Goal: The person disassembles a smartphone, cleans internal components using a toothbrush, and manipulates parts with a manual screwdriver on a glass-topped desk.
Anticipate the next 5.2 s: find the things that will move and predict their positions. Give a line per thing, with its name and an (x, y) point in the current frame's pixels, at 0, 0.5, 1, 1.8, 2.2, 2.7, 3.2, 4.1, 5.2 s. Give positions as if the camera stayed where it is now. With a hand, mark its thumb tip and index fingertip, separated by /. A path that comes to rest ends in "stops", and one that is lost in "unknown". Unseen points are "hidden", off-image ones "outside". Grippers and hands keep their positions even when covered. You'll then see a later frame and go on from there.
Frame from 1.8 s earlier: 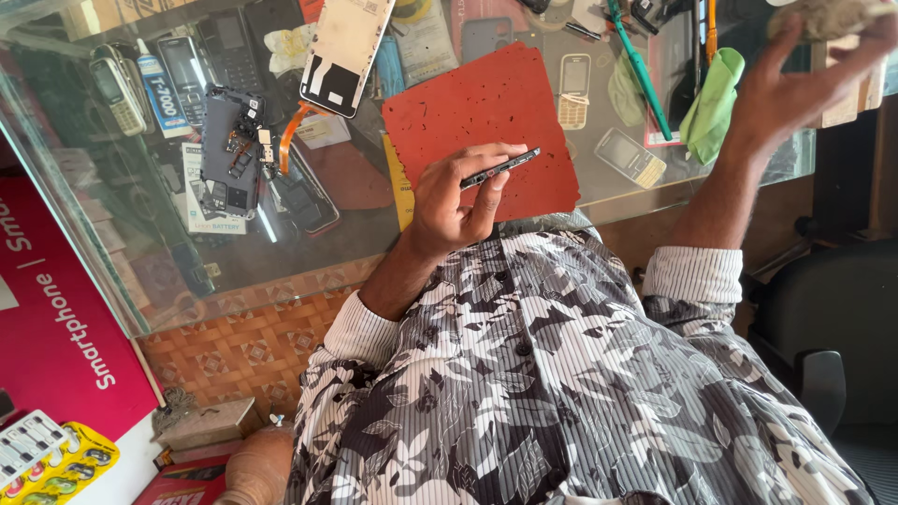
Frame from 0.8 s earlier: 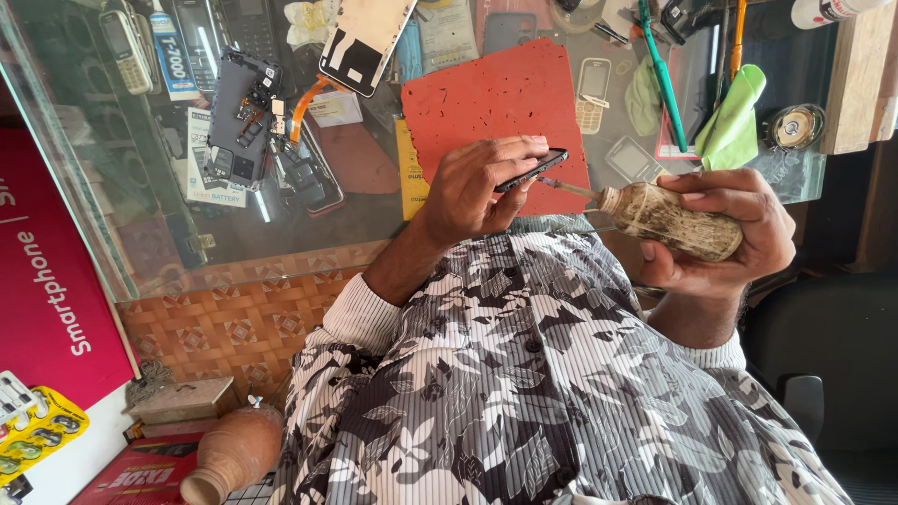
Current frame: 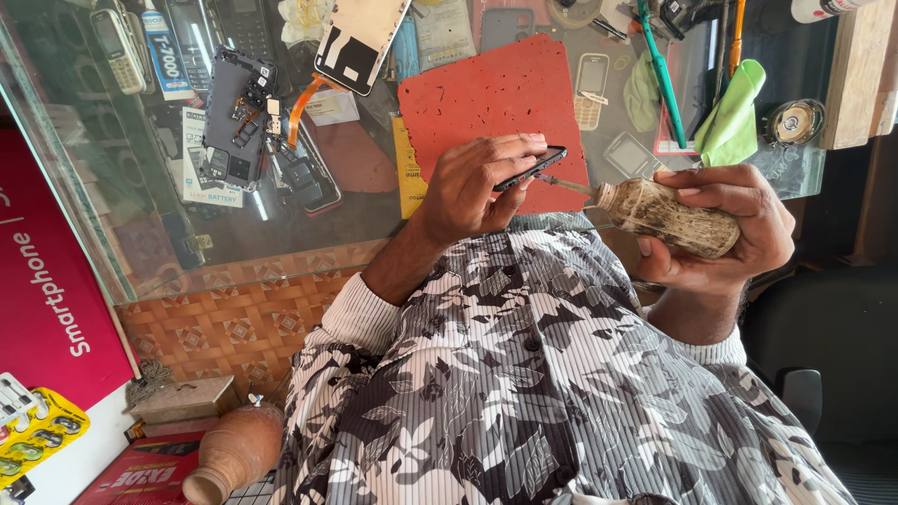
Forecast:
black smartphone frame: (530, 168) (530, 168) (531, 168) (520, 167) (521, 166) (521, 173) (529, 192) (547, 228) (463, 178)
brownish squeeze bottle with nozzle: (671, 217) (674, 215) (683, 218) (897, 58) (856, 31) (822, 40) stops
green toothbrush: (661, 73) (661, 73) (661, 73) (661, 73) (661, 73) (662, 68) (664, 83) (669, 217) (647, 213)
left hand: (533, 176)/(525, 161) (532, 176)/(525, 160) (533, 176)/(525, 160) (525, 168)/(517, 157) (526, 167)/(518, 156) (526, 179)/(517, 163) (535, 196)/(530, 181) (537, 214)/(556, 214) (568, 249)/(558, 238)
right hand: (640, 229)/(692, 187) (640, 230)/(693, 188) (640, 227)/(692, 189) (851, 67)/outside (821, 43)/(889, 46) (685, 98)/(697, 80) (672, 93)/(676, 81) (639, 247)/(669, 211) (575, 294)/(645, 224)

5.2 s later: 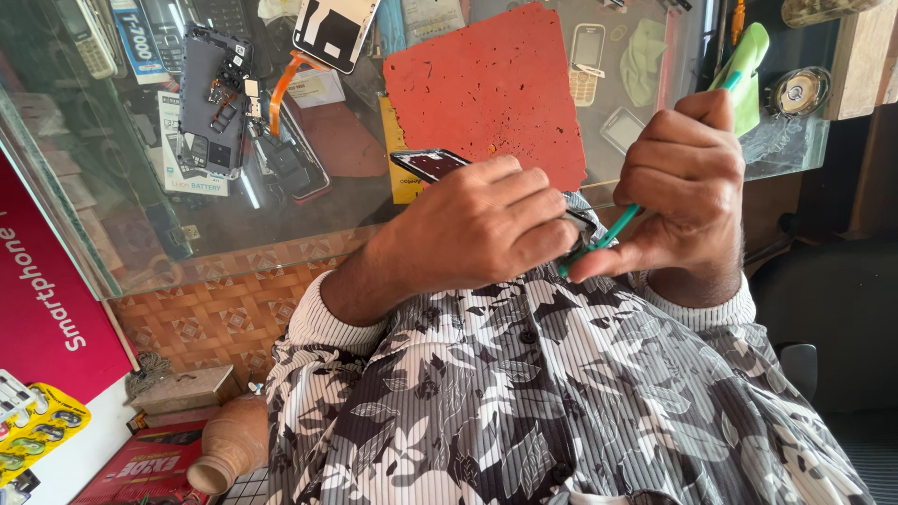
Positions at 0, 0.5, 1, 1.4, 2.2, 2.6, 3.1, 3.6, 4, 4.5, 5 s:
black smartphone frame: (446, 168) (444, 175) (426, 177) (430, 178) (419, 178) (423, 178) (414, 176) (422, 187) (423, 186) (427, 188) (561, 206)
green toothbrush: (638, 205) (641, 206) (653, 201) (646, 197) (658, 209) (651, 206) (648, 199) (658, 203) (666, 200) (667, 203) (715, 227)
left hand: (559, 240)/(548, 230) (560, 243)/(556, 230) (571, 233)/(544, 219) (557, 231)/(546, 220) (539, 236)/(547, 222) (546, 243)/(547, 227) (535, 232)/(542, 220) (534, 233)/(548, 219) (536, 231)/(550, 218) (524, 235)/(542, 221) (557, 206)/(565, 201)
right hand: (567, 288)/(638, 211) (565, 286)/(636, 214) (565, 276)/(651, 204) (558, 275)/(639, 208) (572, 282)/(660, 213) (567, 274)/(659, 210) (575, 273)/(652, 213) (586, 271)/(656, 208) (577, 272)/(651, 205) (582, 271)/(655, 207) (649, 306)/(674, 213)

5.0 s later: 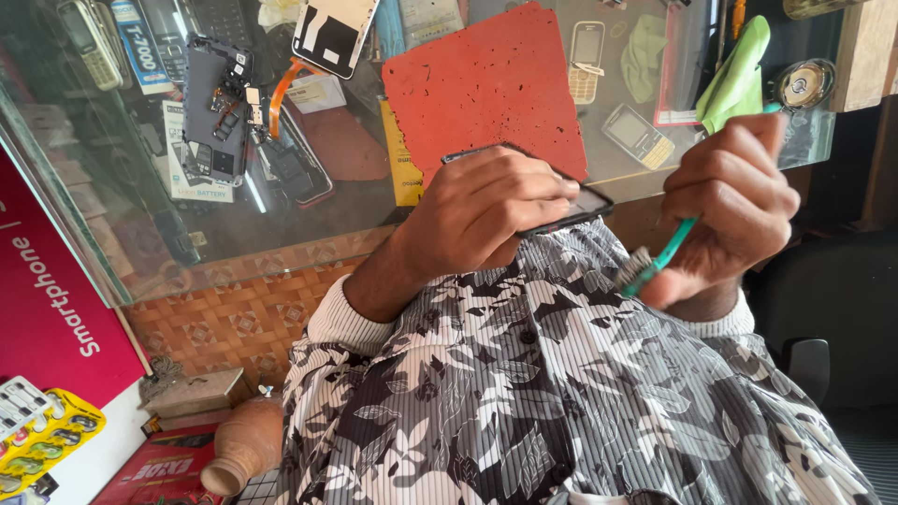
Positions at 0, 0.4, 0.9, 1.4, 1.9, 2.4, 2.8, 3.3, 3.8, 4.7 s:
black smartphone frame: (554, 205) (536, 177) (514, 167) (514, 183) (511, 181) (510, 181) (511, 183) (514, 182) (513, 186) (510, 191)
green toothbrush: (688, 224) (600, 161) (594, 185) (602, 195) (600, 197) (604, 200) (606, 199) (605, 198) (617, 201) (599, 206)
left hand: (551, 205)/(558, 199) (543, 185)/(541, 166) (537, 180)/(542, 155) (554, 212)/(547, 197) (553, 212)/(543, 195) (555, 213)/(546, 194) (554, 215)/(546, 196) (556, 211)/(545, 195) (557, 213)/(549, 200) (554, 226)/(547, 205)
right hand: (644, 303)/(670, 209) (586, 184)/(570, 153) (578, 208)/(592, 184) (556, 228)/(619, 204) (555, 228)/(623, 208) (548, 228)/(625, 211) (548, 236)/(620, 213) (547, 229)/(616, 210) (565, 232)/(633, 205) (552, 237)/(614, 209)

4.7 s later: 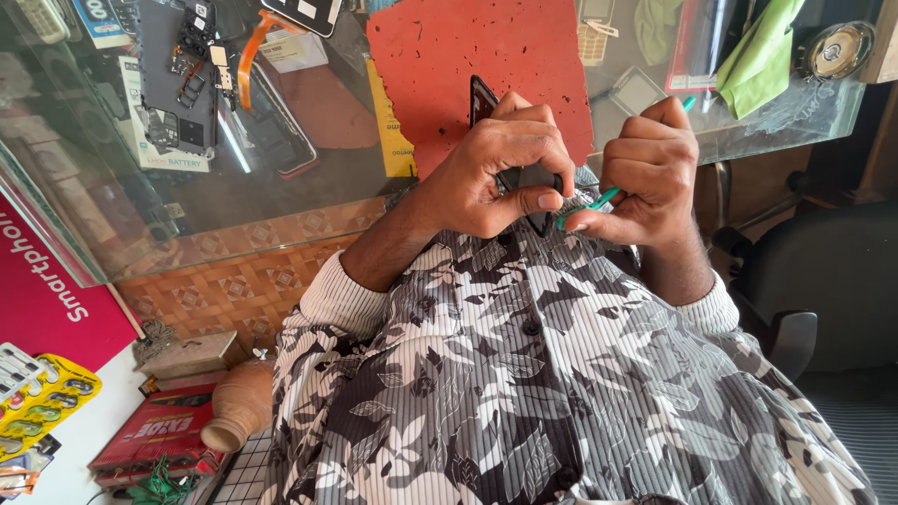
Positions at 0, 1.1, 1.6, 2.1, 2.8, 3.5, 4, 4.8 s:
black smartphone frame: (519, 177) (519, 182) (522, 166) (536, 142) (534, 158) stops
green toothbrush: (613, 192) (650, 115) (603, 189) (618, 175) (602, 176) (597, 180) (600, 172) (599, 169)
left hand: (567, 217)/(559, 193) (566, 216)/(556, 201) (515, 291)/(564, 145) (555, 173)/(561, 131) (545, 190)/(544, 158) (541, 176)/(542, 157) stops
right hand: (561, 226)/(627, 195) (541, 225)/(583, 195) (562, 228)/(593, 180) (617, 158)/(614, 156) (547, 225)/(593, 170) (543, 226)/(594, 170) (547, 214)/(599, 169) (548, 214)/(601, 166)

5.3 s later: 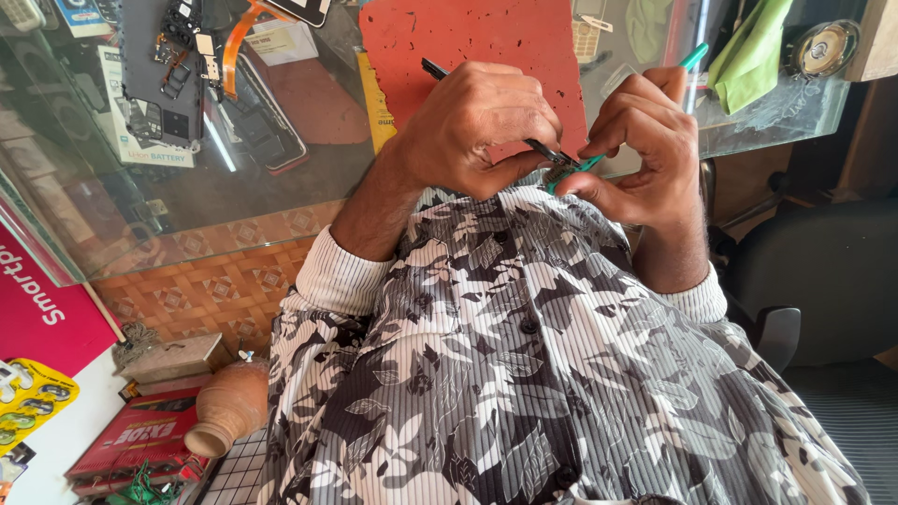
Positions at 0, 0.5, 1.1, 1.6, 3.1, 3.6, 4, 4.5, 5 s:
black smartphone frame: (537, 146) (544, 141) (544, 137) (541, 130) (514, 151) (526, 175) (533, 183) (540, 190) (526, 179)
green toothbrush: (598, 159) (602, 150) (601, 148) (602, 148) (624, 170) (619, 179) (619, 185) (619, 188) (619, 177)
left hand: (542, 167)/(541, 147) (547, 166)/(545, 139) (550, 165)/(545, 136) (552, 159)/(548, 133) (531, 165)/(544, 142) (544, 186)/(570, 146) (544, 196)/(574, 163) (543, 209)/(579, 173) (540, 195)/(572, 160)
right hand: (553, 201)/(598, 157) (554, 189)/(600, 149) (557, 189)/(597, 146) (558, 186)/(600, 142) (565, 212)/(623, 169) (566, 231)/(619, 178) (570, 234)/(620, 180) (570, 232)/(618, 186) (564, 227)/(613, 185)

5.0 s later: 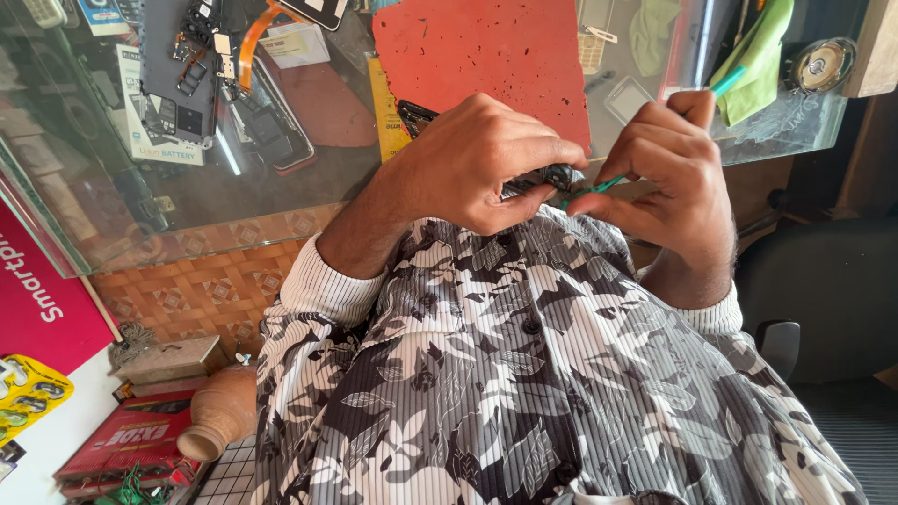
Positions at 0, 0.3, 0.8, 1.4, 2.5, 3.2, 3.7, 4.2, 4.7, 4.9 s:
black smartphone frame: (530, 180) (530, 179) (526, 190) (420, 121) (415, 132) (439, 146) (548, 214) (564, 278) (589, 319) (539, 126)
green toothbrush: (620, 180) (631, 177) (631, 208) (617, 227) (617, 219) (619, 220) (713, 81) (676, 77) (679, 78) (698, 88)
left hand: (543, 195)/(575, 161) (541, 202)/(577, 163) (535, 208)/(567, 177) (552, 226)/(604, 182) (557, 238)/(604, 195) (560, 225)/(600, 192) (551, 218)/(556, 200) (582, 394)/(601, 399) (618, 457)/(633, 443) (559, 150)/(535, 128)
right hand: (566, 227)/(615, 187) (571, 205)/(621, 168) (584, 228)/(626, 192) (560, 278)/(611, 214) (566, 268)/(612, 207) (579, 273)/(618, 211) (740, 79)/(734, 91) (653, 54)/(659, 68) (656, 54)/(663, 69) (712, 94)/(705, 98)

